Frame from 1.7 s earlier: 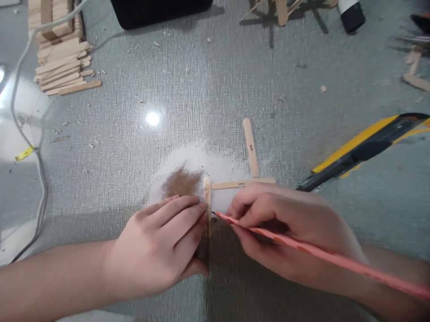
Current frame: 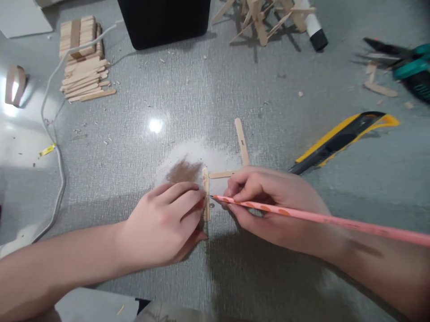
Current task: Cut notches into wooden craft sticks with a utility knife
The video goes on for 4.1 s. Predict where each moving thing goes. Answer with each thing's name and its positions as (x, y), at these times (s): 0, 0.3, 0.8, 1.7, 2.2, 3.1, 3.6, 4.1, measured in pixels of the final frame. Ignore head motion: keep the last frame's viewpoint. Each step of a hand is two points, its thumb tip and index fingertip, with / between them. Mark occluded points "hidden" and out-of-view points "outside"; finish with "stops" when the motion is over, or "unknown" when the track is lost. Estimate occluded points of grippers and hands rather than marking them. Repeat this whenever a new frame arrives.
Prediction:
pink pencil: (320, 218) (312, 223) (303, 222) (300, 217) (298, 217) (293, 219) stops

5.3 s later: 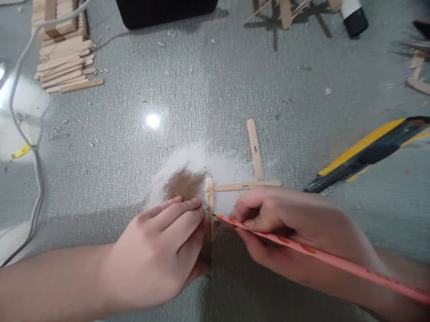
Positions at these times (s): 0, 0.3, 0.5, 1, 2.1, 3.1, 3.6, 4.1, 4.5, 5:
pink pencil: (321, 256) (320, 255) (320, 255) (274, 272) (274, 282) (273, 278) (322, 243) (322, 254) stops
right hand: (242, 223)/(265, 240) (239, 224)/(263, 239) (245, 221)/(263, 238) (237, 232)/(218, 225) (236, 239)/(217, 229) (235, 238)/(218, 229) (251, 216)/(253, 230) (240, 218)/(263, 237) stops

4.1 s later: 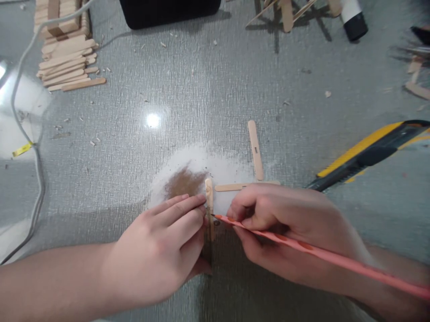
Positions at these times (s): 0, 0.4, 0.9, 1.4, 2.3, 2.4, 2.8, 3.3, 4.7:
pink pencil: (321, 253) (324, 256) (323, 255) (326, 255) (328, 255) (328, 255) (336, 254) (351, 261) (284, 276)
clear plastic ruler: (206, 238) (206, 238) (206, 238) (206, 238) (206, 238) (206, 238) (204, 238) (203, 227) (208, 230)
left hand: (218, 258)/(204, 229) (217, 258)/(206, 229) (217, 257)/(205, 229) (218, 259)/(208, 228) (215, 257)/(206, 229) (216, 258)/(205, 229) (213, 256)/(205, 227) (209, 239)/(209, 211) (205, 245)/(201, 242)
right hand: (241, 218)/(263, 237) (241, 218)/(262, 238) (240, 217)/(262, 237) (241, 219)/(262, 238) (239, 216)/(262, 235) (240, 217)/(264, 235) (248, 217)/(252, 229) (254, 219)/(258, 235) (241, 217)/(213, 219)

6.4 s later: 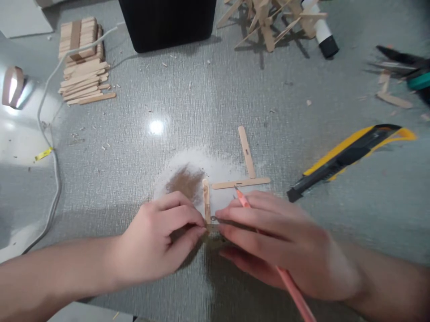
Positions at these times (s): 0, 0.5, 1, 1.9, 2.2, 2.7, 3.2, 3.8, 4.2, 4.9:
pink pencil: (279, 267) (266, 262) (265, 257) (264, 250) (264, 249) (265, 248) (264, 247) (296, 225) (293, 234) (295, 236)
clear plastic ruler: (211, 233) (212, 227) (213, 224) stops
left hand: (198, 226)/(203, 231) (207, 231)/(212, 206) (203, 223)/(206, 221) (206, 219)/(200, 226) (204, 221)/(198, 228) (206, 219)/(198, 232) (207, 222)/(199, 231) (206, 220)/(202, 225) (210, 216)/(202, 224) (209, 219)/(199, 233)
right hand: (229, 242)/(224, 238) (229, 224)/(222, 231) (229, 220)/(222, 225) (229, 216)/(223, 225) (231, 217)/(224, 228) (231, 217)/(226, 226) (232, 216)/(226, 227) (254, 209)/(247, 225) (230, 215)/(248, 225) (232, 214)/(252, 226)

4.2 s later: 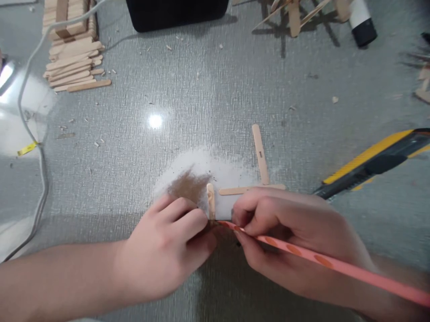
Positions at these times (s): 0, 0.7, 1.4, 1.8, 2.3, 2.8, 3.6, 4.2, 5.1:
pink pencil: (321, 259) (323, 261) (322, 259) (322, 259) (323, 260) (327, 259) (311, 273) (307, 269) (314, 266)
clear plastic ruler: (219, 233) (219, 234) (219, 234) (219, 234) (219, 233) (219, 237) (208, 237) stops
left hand: (217, 226)/(206, 234) (215, 230)/(203, 244) (215, 229)/(201, 243) (215, 228)/(202, 242) (215, 231)/(202, 243) (211, 230)/(206, 239) (206, 233)/(211, 230) (206, 238)/(208, 232) (205, 235)/(211, 231)
right hand: (240, 227)/(263, 243) (242, 225)/(267, 243) (240, 222)/(267, 241) (241, 222)/(266, 242) (239, 222)/(264, 241) (242, 215)/(252, 231) (236, 223)/(230, 225) (237, 222)/(231, 224) (241, 225)/(246, 240)

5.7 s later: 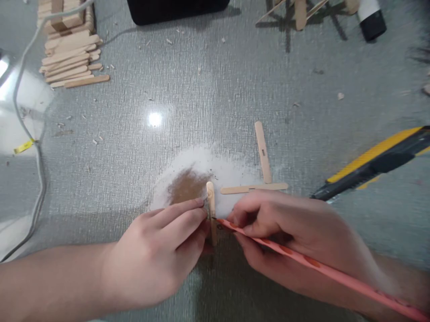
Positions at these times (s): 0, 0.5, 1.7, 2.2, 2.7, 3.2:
left hand: (204, 232)/(210, 234) (205, 230)/(209, 239) (203, 230)/(211, 225) stops
right hand: (243, 227)/(262, 245) (242, 225)/(260, 245) (236, 219)/(261, 237) stops

